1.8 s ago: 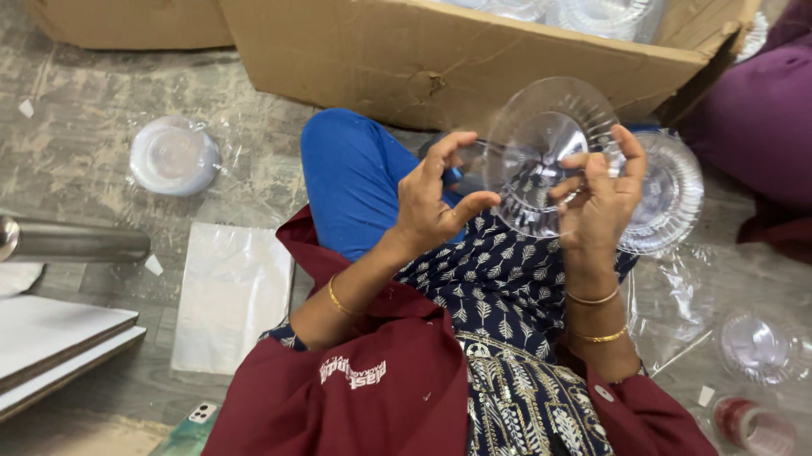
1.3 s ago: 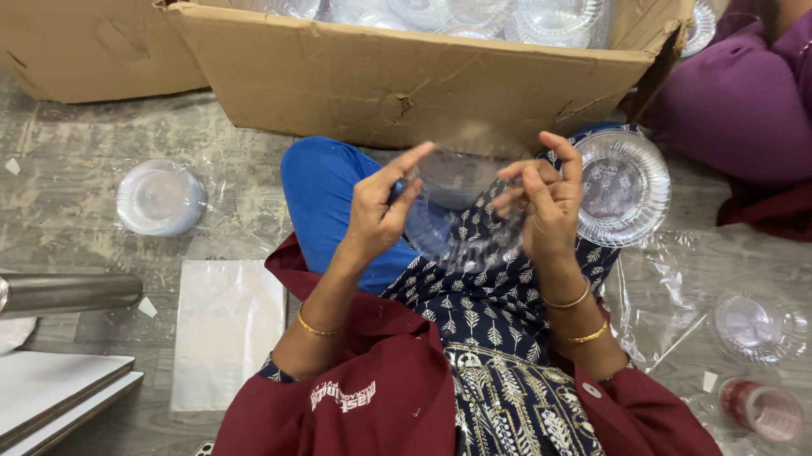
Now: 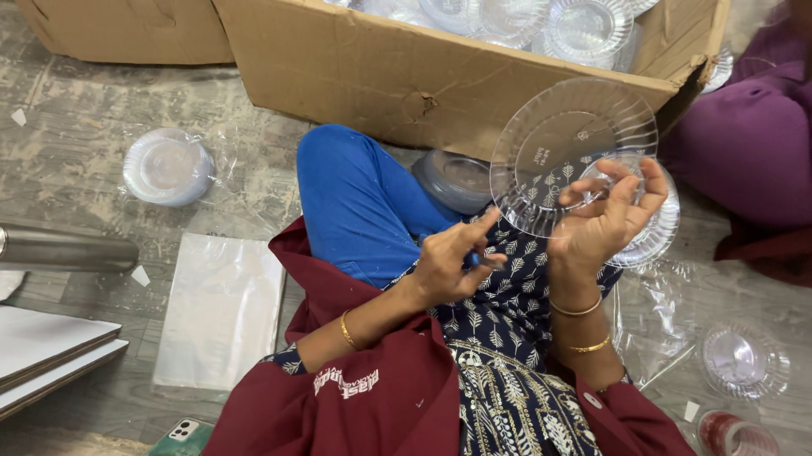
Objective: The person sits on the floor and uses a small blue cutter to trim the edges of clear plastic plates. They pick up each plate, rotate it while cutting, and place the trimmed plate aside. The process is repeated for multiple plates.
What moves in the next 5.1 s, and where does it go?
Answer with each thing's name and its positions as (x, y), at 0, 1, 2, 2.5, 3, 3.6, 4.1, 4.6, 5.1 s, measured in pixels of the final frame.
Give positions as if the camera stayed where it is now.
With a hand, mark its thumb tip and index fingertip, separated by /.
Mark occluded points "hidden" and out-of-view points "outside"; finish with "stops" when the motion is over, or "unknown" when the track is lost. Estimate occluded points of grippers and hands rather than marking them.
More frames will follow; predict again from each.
small blue cutter: (473, 258) (437, 189) (444, 206) (427, 162) (425, 166) (427, 169) (440, 193) (399, 202) (441, 179)
clear plastic plate: (574, 158) (509, 223) (512, 226) (522, 200) (510, 206) (507, 205) (486, 248) (481, 246) (494, 263)
left hand: (502, 256)/(490, 206) (456, 265)/(447, 185) (459, 237)/(427, 214) (455, 172)/(453, 165) (447, 172)/(449, 176) (451, 170)/(444, 169) (457, 196)/(445, 188) (446, 201)/(456, 187) (439, 173)/(454, 177)
right hand: (638, 178)/(645, 162) (558, 183)/(553, 166) (558, 185)/(555, 172) (579, 168)/(583, 149) (569, 181)/(576, 165) (566, 186)/(576, 171) (518, 218)/(518, 191) (515, 214)/(513, 193) (532, 220)/(525, 187)

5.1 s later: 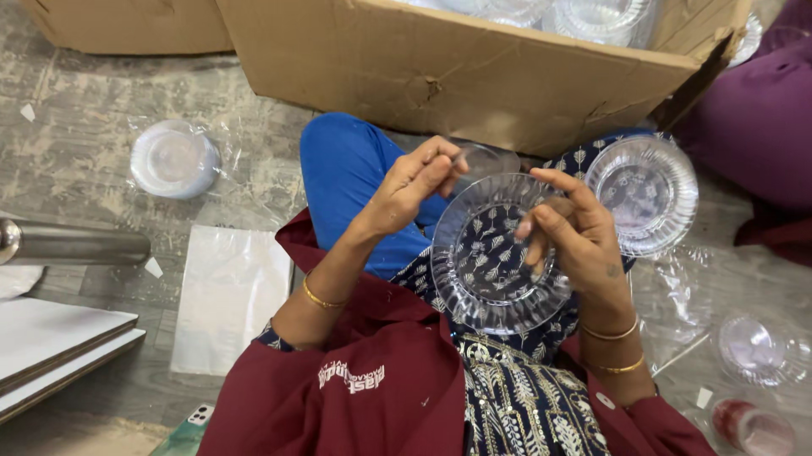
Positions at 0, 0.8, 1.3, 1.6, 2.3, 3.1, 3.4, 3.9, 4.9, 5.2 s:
small blue cutter: (447, 168) (456, 228) (451, 241) (443, 254) (457, 242) (441, 262) (453, 242) (439, 256) (443, 268) (454, 240)
clear plastic plate: (502, 253) (519, 293) (521, 296) (528, 291) (514, 302) (519, 295) (516, 298) (521, 292) (513, 307) (512, 308)
left hand: (444, 162)/(461, 165) (451, 298)/(446, 230) (456, 300)/(437, 243) (457, 289)/(432, 253) (438, 321)/(460, 241) (451, 307)/(434, 258) (447, 311)/(451, 244) (454, 296)/(436, 253) (447, 313)/(445, 271) (441, 312)/(451, 248)
right hand: (542, 210)/(536, 175) (531, 239)/(511, 212) (532, 245)/(514, 219) (540, 242)/(525, 217) (530, 253)/(514, 226) (540, 248)/(527, 223) (535, 253)/(520, 227) (544, 245)/(531, 220) (528, 263)/(513, 239) (526, 264)/(511, 238)

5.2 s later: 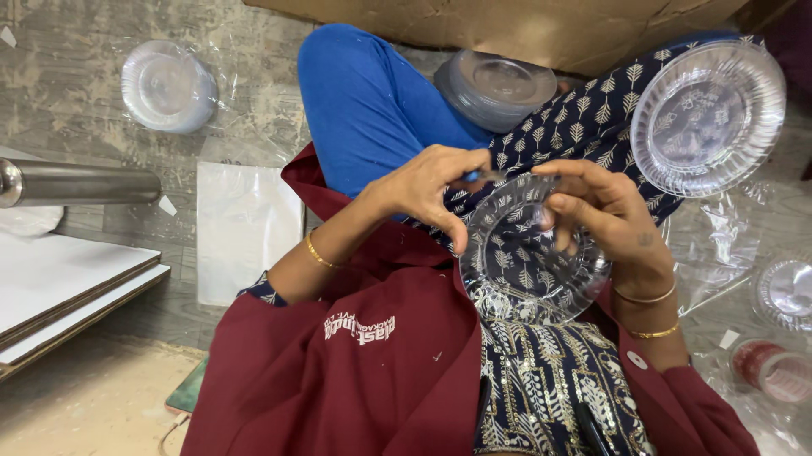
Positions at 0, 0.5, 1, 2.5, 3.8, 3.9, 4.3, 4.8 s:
small blue cutter: (475, 175) (475, 196) (489, 180) (496, 181) (468, 210) (467, 220) (502, 172) (485, 186)
left hand: (458, 253)/(470, 184) (460, 260)/(471, 202) (460, 258)/(488, 185) (460, 265)/(503, 186) (462, 266)/(464, 216) (468, 265)/(460, 219) (462, 261)/(515, 179) (451, 263)/(482, 194)
right hand: (555, 202)/(540, 173) (547, 211)/(531, 183) (550, 209)/(533, 182) (546, 210)/(537, 207) (544, 212)/(533, 211) (550, 208)/(538, 207) (539, 202)/(528, 203) (526, 209)/(511, 208)

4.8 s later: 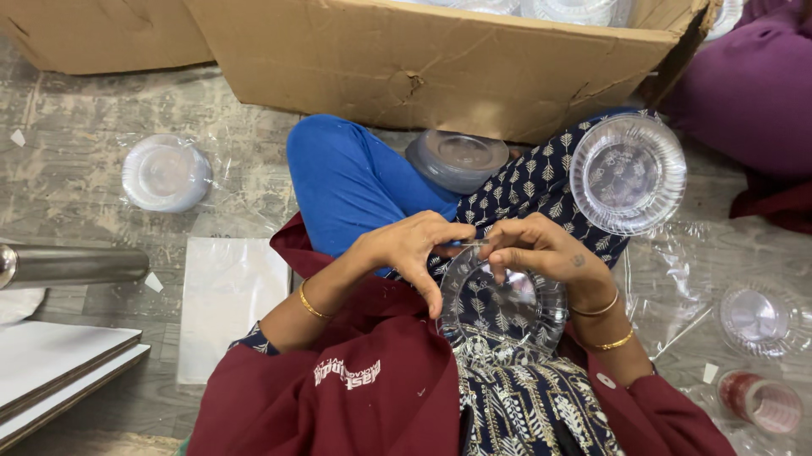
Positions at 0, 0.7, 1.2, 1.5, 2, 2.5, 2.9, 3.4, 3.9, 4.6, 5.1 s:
small blue cutter: (457, 242) (460, 238) (440, 235) (431, 247) (420, 235) (450, 223) (441, 247) (452, 231) (451, 220) (450, 209) (446, 236)
clear plastic plate: (501, 304) (506, 300) (510, 293) (508, 297) (503, 240) (514, 276) (522, 269) (523, 269) (521, 259) (528, 249) (531, 241)
left hand: (433, 315)/(455, 249) (441, 309)/(460, 244) (444, 299)/(461, 235) (451, 289)/(474, 236) (443, 222)/(437, 198) (447, 292)/(462, 221) (460, 288)/(439, 245) (460, 277)/(444, 235) (455, 295)/(454, 223) (463, 280)/(454, 210) (468, 273)/(442, 235)
right hand: (494, 260)/(482, 260) (499, 257)/(488, 256) (505, 251)/(482, 223) (506, 250)/(490, 236) (540, 217)/(531, 180) (540, 240)/(523, 198) (548, 232)/(535, 195) (550, 230)/(540, 194) (550, 224)/(541, 187) (560, 218)/(553, 179) (561, 211)/(558, 176)

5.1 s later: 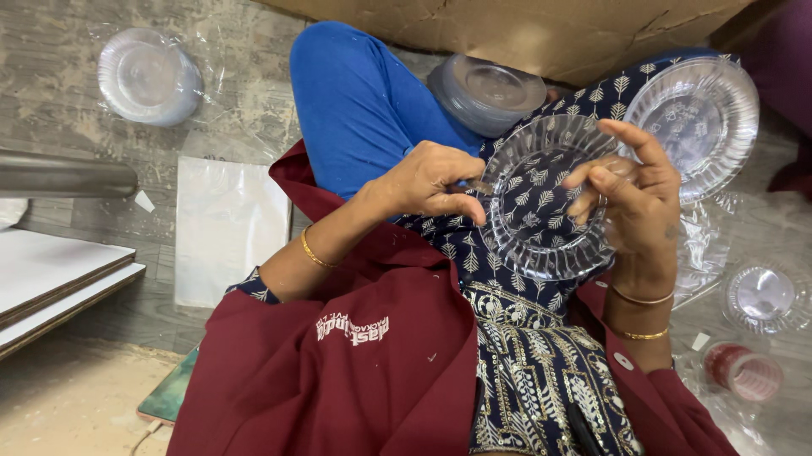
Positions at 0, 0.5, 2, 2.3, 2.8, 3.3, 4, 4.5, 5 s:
small blue cutter: (464, 182) (466, 170) (430, 159) (405, 159) (405, 159) (398, 160) (379, 164) (379, 163) (387, 113)
clear plastic plate: (556, 198) (556, 190) (686, 142) (715, 138) (672, 140) (692, 140) stops
clear plastic plate: hidden hidden hidden hidden (494, 93) (494, 93) (488, 97) (493, 97) (477, 109)
left hand: (483, 226)/(459, 181) (489, 218)/(469, 168) (456, 162)/(456, 149) (435, 157)/(434, 153) (435, 157)/(434, 153) (431, 155)/(430, 151) (410, 158)/(409, 155) (409, 156)/(407, 153) (402, 114)/(399, 91)
right hand: (599, 169)/(604, 126) (601, 165)/(608, 119) (733, 150)/(789, 121) (745, 150)/(772, 140) (722, 144)/(762, 133) (468, 127)/(484, 88) (472, 135)/(472, 114) (479, 115)/(481, 102) (444, 161)/(444, 150)

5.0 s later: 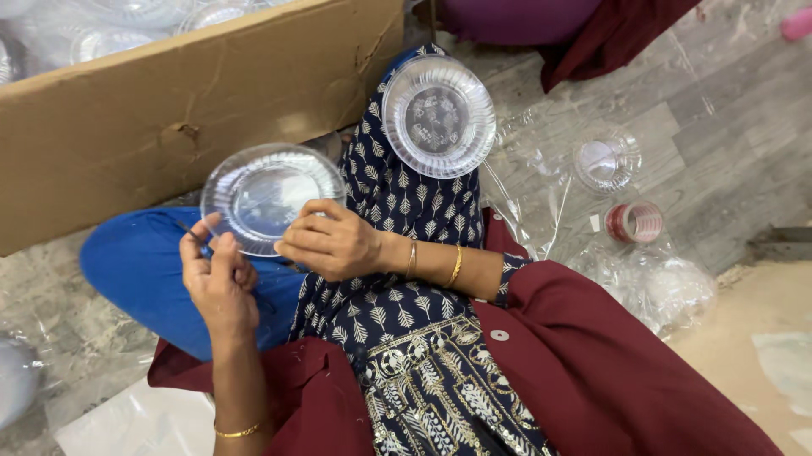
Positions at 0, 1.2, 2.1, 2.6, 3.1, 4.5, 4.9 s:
small blue cutter: (213, 248) (217, 224) (220, 230) (185, 267) (216, 268) (267, 260) (267, 274)
clear plastic plate: (273, 199) (287, 162) (223, 127) (234, 198) (280, 209) (327, 246) (323, 228)
left hand: (226, 239)/(211, 223) (235, 203)/(214, 192) (243, 210)/(230, 198) (217, 229)/(150, 199) (242, 227)/(192, 186) (292, 229)/(266, 187) (291, 235)/(253, 198)
right hand: (287, 251)/(278, 245) (355, 105)/(356, 100) (255, 136)/(265, 110) (335, 183)/(316, 144) (348, 148)/(310, 120) (347, 177)/(324, 162) (355, 170)/(326, 133)

